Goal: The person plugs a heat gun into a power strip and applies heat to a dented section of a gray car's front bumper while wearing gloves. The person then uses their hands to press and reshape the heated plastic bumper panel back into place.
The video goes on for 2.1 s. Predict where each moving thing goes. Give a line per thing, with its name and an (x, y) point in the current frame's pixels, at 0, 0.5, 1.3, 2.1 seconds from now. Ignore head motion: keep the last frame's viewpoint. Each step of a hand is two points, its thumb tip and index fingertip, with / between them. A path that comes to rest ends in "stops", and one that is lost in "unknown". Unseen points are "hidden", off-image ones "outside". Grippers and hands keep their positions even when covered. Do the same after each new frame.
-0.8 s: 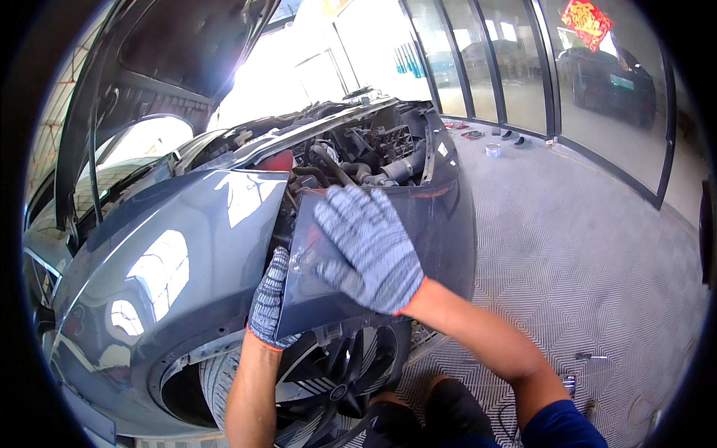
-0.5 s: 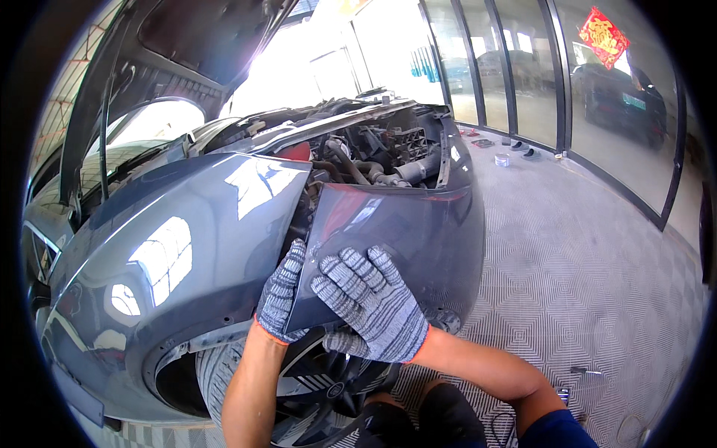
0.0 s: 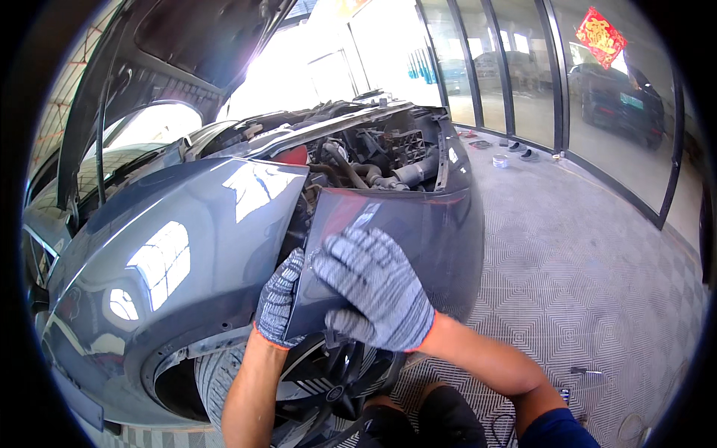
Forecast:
gray car front bumper: (419, 241) (405, 284) (444, 258) (396, 237)
left hand: (295, 256)/(326, 248) (300, 264)/(313, 252) (291, 247)/(327, 238) (283, 347)/(305, 321)
right hand: (335, 313)/(330, 252) (322, 239)/(332, 183) (327, 308)/(328, 238) (356, 193)/(348, 204)

